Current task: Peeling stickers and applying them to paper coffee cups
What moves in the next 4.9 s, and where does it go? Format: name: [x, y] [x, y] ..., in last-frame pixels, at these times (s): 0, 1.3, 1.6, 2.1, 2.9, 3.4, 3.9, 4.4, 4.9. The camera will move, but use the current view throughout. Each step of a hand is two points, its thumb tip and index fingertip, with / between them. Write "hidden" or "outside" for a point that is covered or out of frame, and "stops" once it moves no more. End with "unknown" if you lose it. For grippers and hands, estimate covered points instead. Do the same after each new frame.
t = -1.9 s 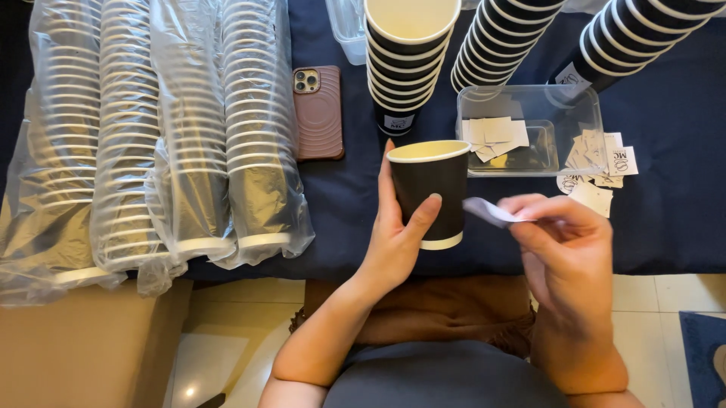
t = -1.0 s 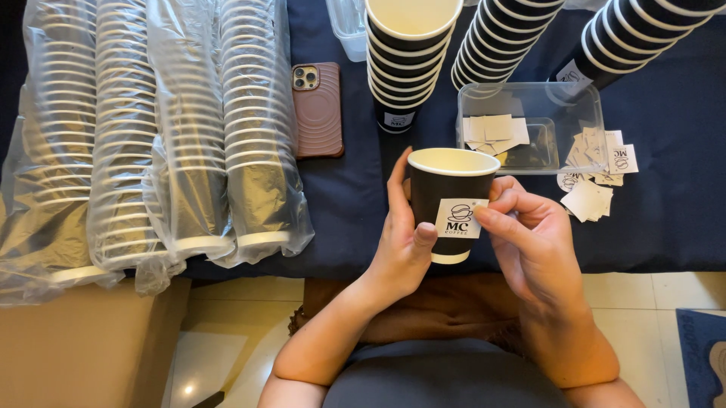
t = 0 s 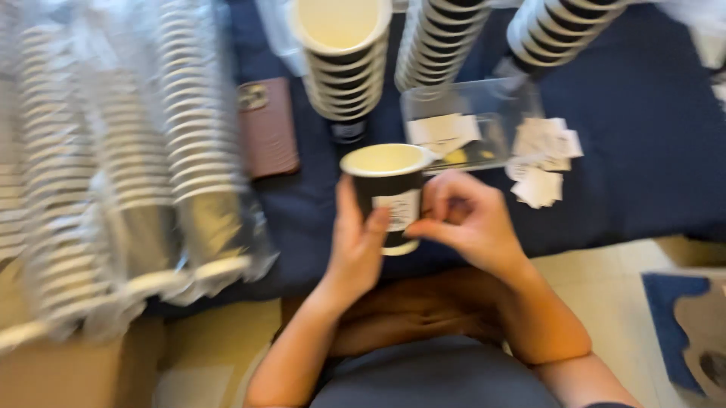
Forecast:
black paper cup: [388, 197] [372, 167] stops
white MC Coffee sticker: hidden [477, 215] [429, 206] [414, 230] stops
left hand: [382, 210]/[358, 164] [461, 230]/[468, 223] [431, 220]/[431, 206] [439, 251]/[421, 230] [439, 258]/[422, 233] stops
right hand: [411, 225]/[445, 219] [489, 196]/[473, 184] [465, 208]/[460, 206] [456, 242]/[451, 244] [456, 250]/[452, 249] stops

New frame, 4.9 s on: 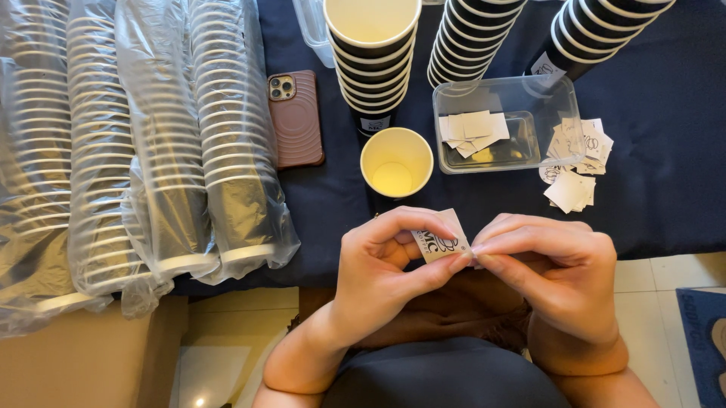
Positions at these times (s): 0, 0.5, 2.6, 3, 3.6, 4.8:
black paper cup: hidden hidden outside outside [441, 233] [405, 207]
white MC Coffee sticker: [440, 237] [480, 229] hidden hidden [523, 130] [465, 225]
left hand: [463, 265]/[449, 238] [475, 267]/[472, 235] outside outside [463, 324]/[438, 162] [384, 222]/[369, 156]
right hand: [480, 258]/[477, 258] [480, 252]/[481, 248] outside unknown

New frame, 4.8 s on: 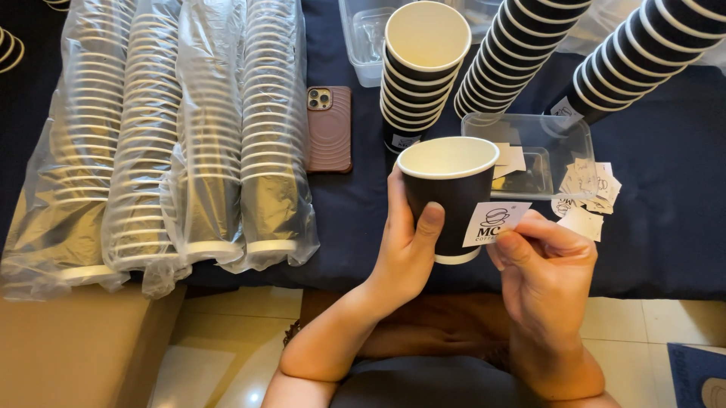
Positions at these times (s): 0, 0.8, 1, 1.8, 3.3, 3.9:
black paper cup: [448, 198] [455, 203] [454, 202] [452, 142] [427, 170] [427, 170]
white MC Coffee sticker: [495, 224] [468, 224] [468, 222] [464, 176] hidden hidden
white MC Coffee sticker: hidden hidden hidden hidden [530, 237] [480, 206]
left hand: [432, 206]/[414, 153] [442, 226]/[429, 159] [463, 216]/[429, 160] [457, 176]/[414, 103] [531, 258]/[536, 222] [492, 235]/[488, 200]
right hand: [501, 238]/[507, 232] [482, 236]/[545, 218] [479, 234]/[535, 223] [472, 221]/[521, 225] [544, 260]/[539, 220] [501, 233]/[502, 228]

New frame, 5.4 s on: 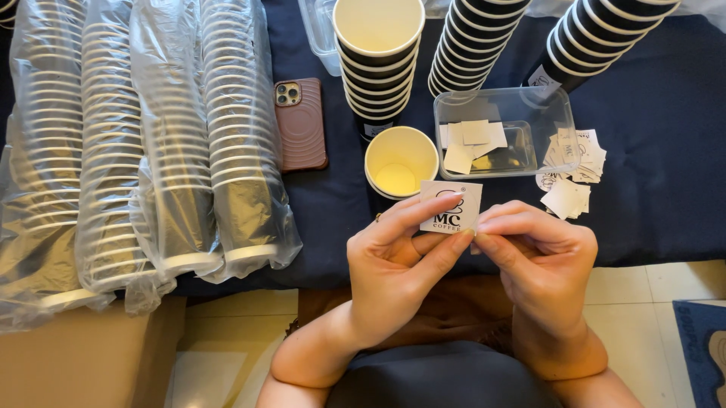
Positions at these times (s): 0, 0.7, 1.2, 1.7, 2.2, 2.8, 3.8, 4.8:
black paper cup: hidden hidden hidden outside outside outside [451, 225] [454, 240]
white MC Coffee sticker: [449, 209] [489, 197] [459, 115] [538, 79] hidden hidden [570, 147] [466, 263]
left hand: [464, 243]/[453, 201] [487, 222]/[489, 193] [436, 135]/[440, 128] [538, 85]/[535, 40] outside outside [467, 284]/[406, 186] [434, 275]/[405, 184]
right hand: [480, 236]/[482, 235] [492, 223]/[492, 220] [529, 150]/[531, 148] [561, 111]/[550, 102] outside outside [614, 190]/[590, 161] [478, 244]/[491, 248]

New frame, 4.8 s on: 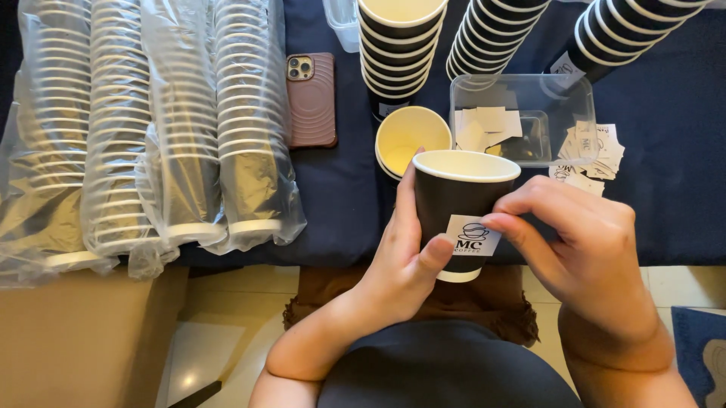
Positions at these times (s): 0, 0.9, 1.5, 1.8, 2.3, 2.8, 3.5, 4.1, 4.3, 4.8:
black paper cup: [463, 213] [455, 215] [440, 202] [365, 166] [378, 97] [417, 128] stops
white MC Coffee sticker: [473, 236] [461, 234] [446, 218] [378, 198] [410, 132] hidden hidden hidden hidden hidden
white MC Coffee sticker: hidden hidden hidden hidden hidden hidden [524, 193] [467, 196] [467, 201] [471, 204]
left hand: [442, 240]/[417, 155] [434, 220]/[416, 160] [420, 215]/[398, 156] [353, 221]/[310, 150] [432, 132]/[348, 55] [443, 167]/[347, 63] [505, 227]/[507, 184] [486, 224]/[481, 195] [489, 232]/[480, 200] [490, 237]/[483, 202]
right hand: [488, 217]/[500, 222] [468, 217]/[508, 205] [443, 209]/[491, 209] [453, 245]/[481, 232] [596, 147]/[618, 136] [588, 156]/[625, 134] [527, 217]/[548, 164] [501, 225]/[501, 215] [500, 228]/[502, 224] [506, 233]/[505, 232]

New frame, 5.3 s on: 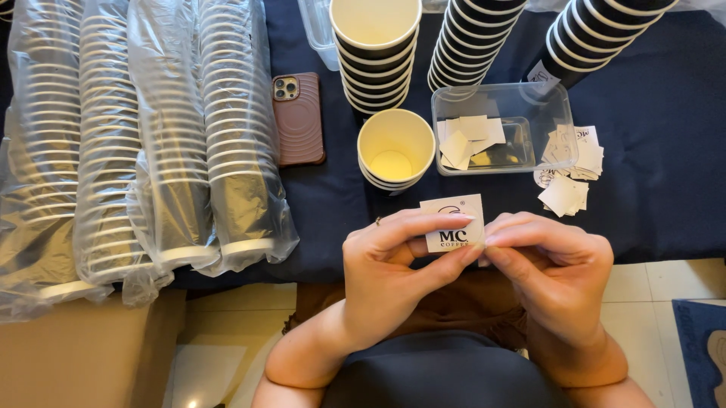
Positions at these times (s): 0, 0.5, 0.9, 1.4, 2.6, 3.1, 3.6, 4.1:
white MC Coffee sticker: [453, 223] [454, 222] [454, 223] [457, 221] [458, 220] [493, 215] [464, 220] [412, 200]
sticker backing paper: hidden hidden hidden hidden hidden hidden [475, 234] [562, 101]
left hand: [472, 256]/[462, 223] [472, 257]/[463, 222] [470, 260]/[463, 222] [470, 252]/[468, 220] [472, 249]/[469, 222] [479, 245]/[482, 224] [451, 225]/[454, 225] [371, 205]/[385, 201]
right hand: [489, 250]/[489, 247] [489, 250]/[490, 247] [488, 251]/[489, 249] [487, 250]/[488, 250] [488, 248]/[490, 248] [485, 237]/[490, 235] [494, 237]/[496, 240] [580, 131]/[579, 135]

